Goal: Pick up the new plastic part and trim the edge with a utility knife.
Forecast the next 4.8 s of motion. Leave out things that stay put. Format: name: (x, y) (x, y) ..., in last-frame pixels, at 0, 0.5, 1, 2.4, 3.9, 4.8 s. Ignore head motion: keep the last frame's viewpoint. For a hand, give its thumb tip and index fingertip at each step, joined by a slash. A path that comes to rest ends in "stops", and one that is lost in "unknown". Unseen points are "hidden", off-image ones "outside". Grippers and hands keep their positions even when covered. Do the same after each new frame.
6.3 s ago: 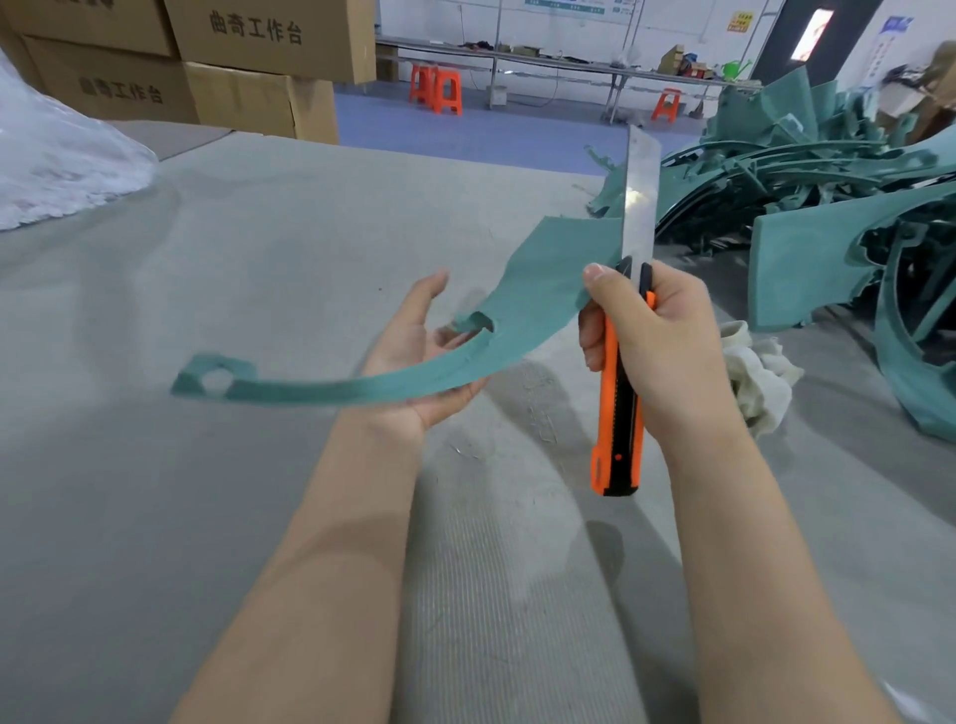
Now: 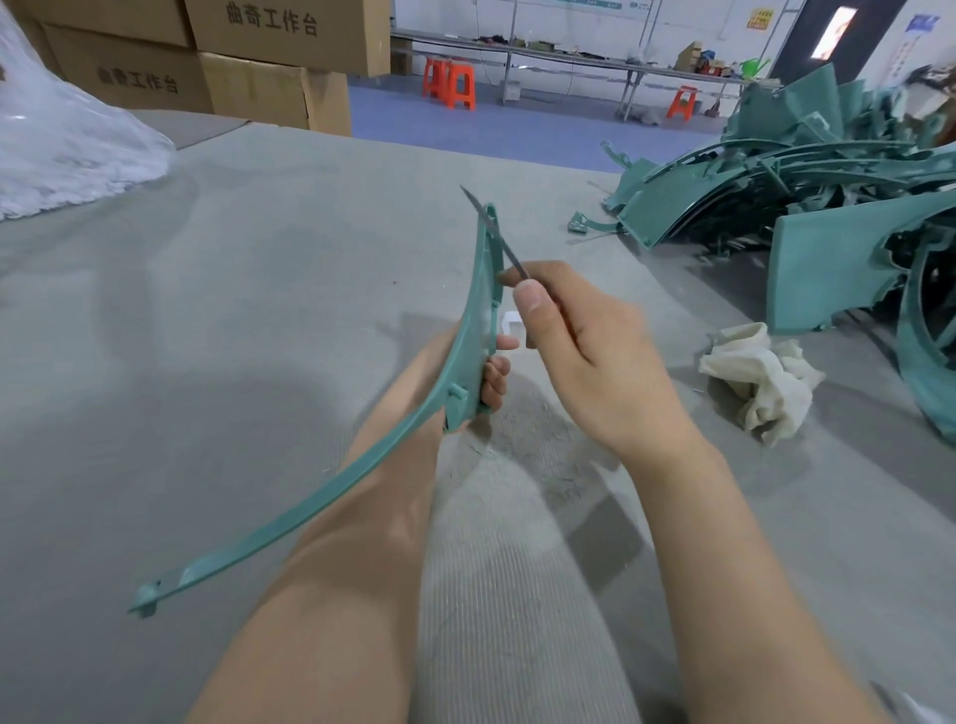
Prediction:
curved teal plastic part: hidden (448, 403) (448, 413) (473, 429) (479, 433) (470, 422)
orange and black utility knife: (550, 306) (578, 317) (598, 312) (629, 320) (644, 317) (592, 321)
right hand: (528, 278)/(504, 282) (534, 282)/(534, 322) (558, 270)/(555, 316) (594, 267)/(604, 336) (608, 285)/(602, 298) (557, 277)/(568, 342)

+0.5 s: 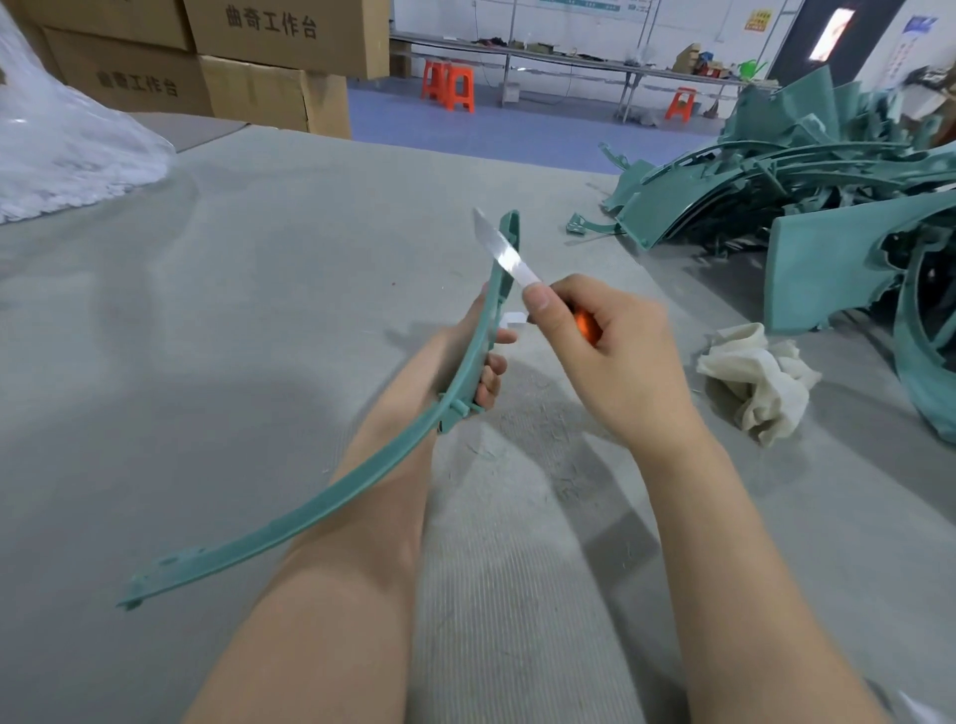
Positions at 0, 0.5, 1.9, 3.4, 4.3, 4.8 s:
curved teal plastic part: (447, 403) (447, 413) (472, 429) (477, 433) (468, 421) (474, 422)
orange and black utility knife: (575, 316) (595, 312) (626, 320) (640, 317) (588, 321) (608, 320)
left hand: (494, 304)/(514, 347) (479, 307)/(482, 341) (491, 285)/(491, 350) (496, 296)/(494, 358) (475, 283)/(477, 351) (477, 281)/(468, 343)
right hand: (531, 282)/(531, 322) (555, 270)/(552, 316) (590, 267)/(601, 336) (605, 285)/(599, 298) (554, 277)/(566, 342) (581, 270)/(587, 336)

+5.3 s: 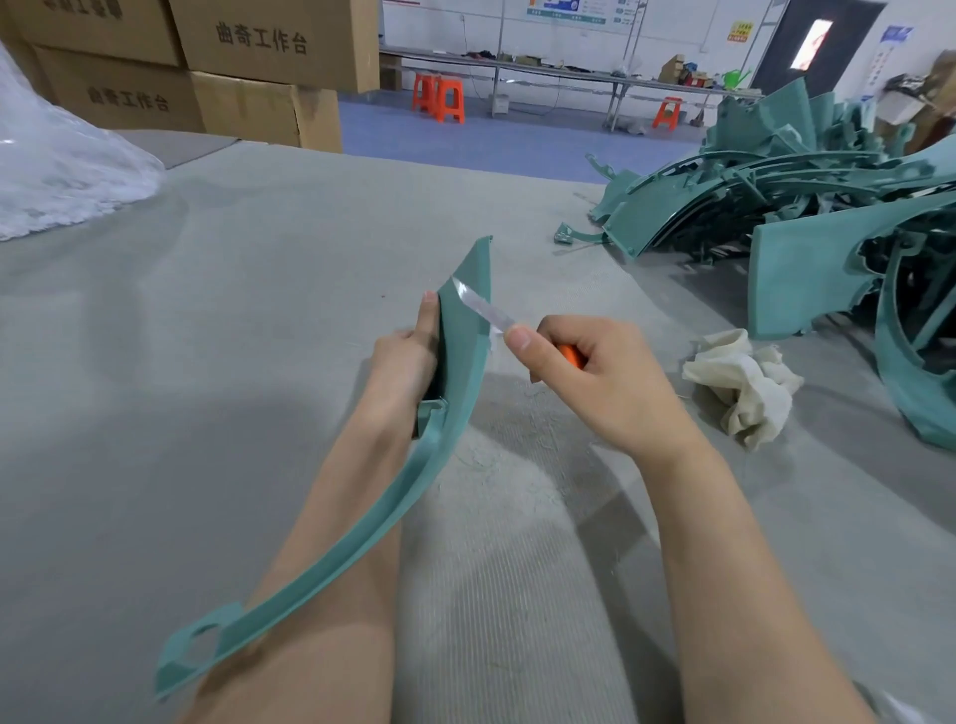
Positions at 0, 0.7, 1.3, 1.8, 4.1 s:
curved teal plastic part: (445, 425) (460, 428) (472, 438) (481, 444) (462, 423)
orange and black utility knife: (562, 354) (585, 336) (609, 344) (650, 342) (574, 350)
left hand: (432, 286)/(448, 357) (462, 291)/(464, 359) (467, 299)/(463, 346) (467, 302)/(457, 358) (440, 288)/(461, 350)
right hand: (507, 323)/(550, 373) (534, 298)/(572, 354) (531, 316)/(551, 284) (614, 319)/(602, 307) (516, 332)/(560, 373)

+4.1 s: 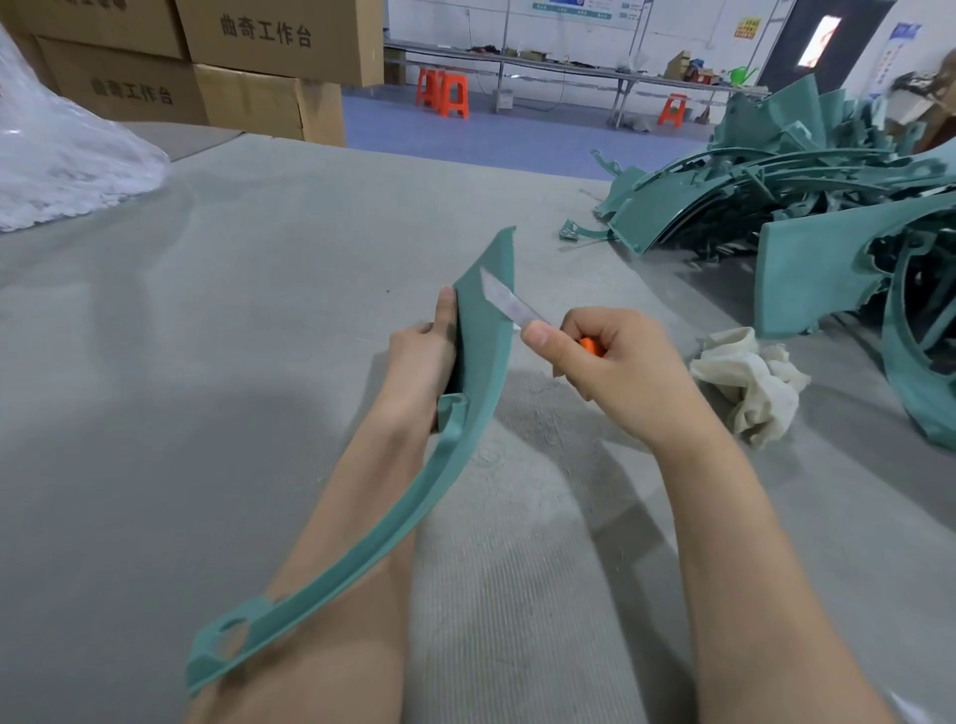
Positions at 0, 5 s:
orange and black utility knife: (583, 345) (538, 364)
right hand: (525, 326)/(567, 368) (478, 357)/(534, 385)

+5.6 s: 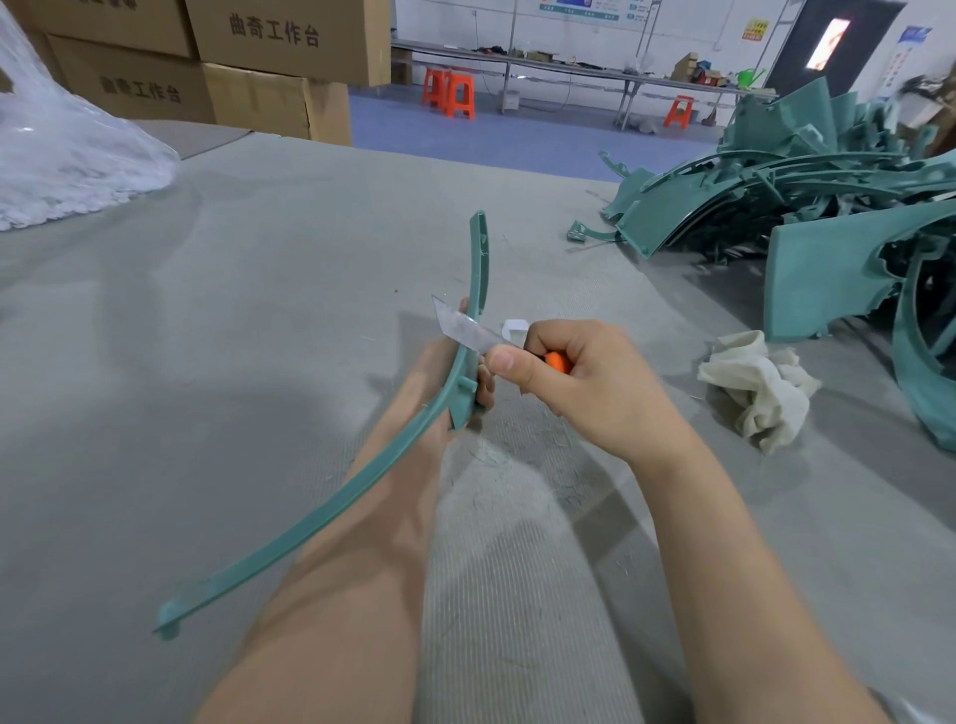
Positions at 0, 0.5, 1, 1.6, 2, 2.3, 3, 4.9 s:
curved teal plastic part: (451, 391) (460, 401) (469, 412) (474, 416) (491, 418) (496, 416) (487, 413) hidden
orange and black utility knife: (548, 363) (549, 362) (600, 337) (614, 366) (609, 391) (603, 383) (597, 360) (524, 396)
right hand: (489, 352)/(545, 382) (488, 354)/(547, 385) (552, 304)/(588, 360) (559, 316)/(567, 341) (571, 311)/(568, 380) (559, 314)/(553, 365) (587, 280)/(590, 346) (475, 342)/(510, 399)

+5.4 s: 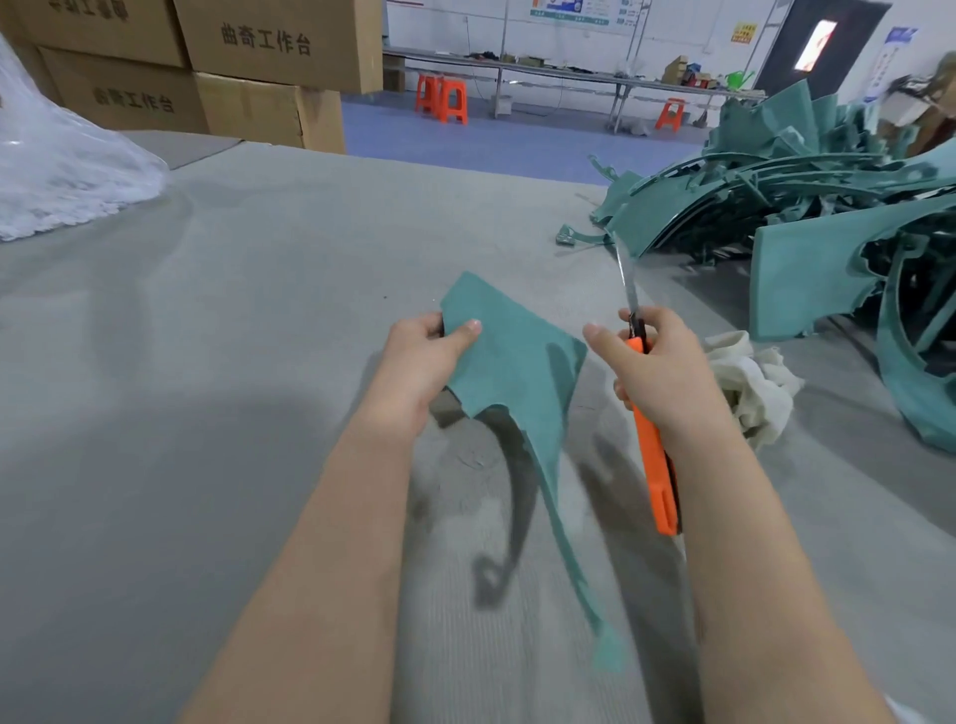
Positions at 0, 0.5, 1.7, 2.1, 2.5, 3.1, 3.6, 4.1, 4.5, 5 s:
curved teal plastic part: (530, 396) (536, 370) (501, 320) (493, 326) (480, 313) (485, 315) (466, 302) (452, 310) (452, 313) (450, 320)
orange and black utility knife: (644, 381) (655, 395) (653, 342) (614, 343) (558, 351) (642, 329) (552, 354) (571, 342) (554, 352) (563, 351)
left hand: (475, 325)/(479, 325) (450, 286)/(488, 301) (512, 321)/(530, 316) (500, 319)/(525, 317) (485, 314)/(509, 309) (493, 314)/(532, 317) (471, 303)/(497, 298) (463, 302)/(478, 295) stops
right hand: (587, 318)/(612, 312) (600, 328)/(608, 353) (665, 264)/(629, 319) (592, 279)/(592, 340) (518, 302)/(525, 347) (634, 268)/(621, 327) (508, 311)/(532, 353) (532, 298)/(550, 351) (511, 306)/(541, 357) (522, 302)/(555, 359)

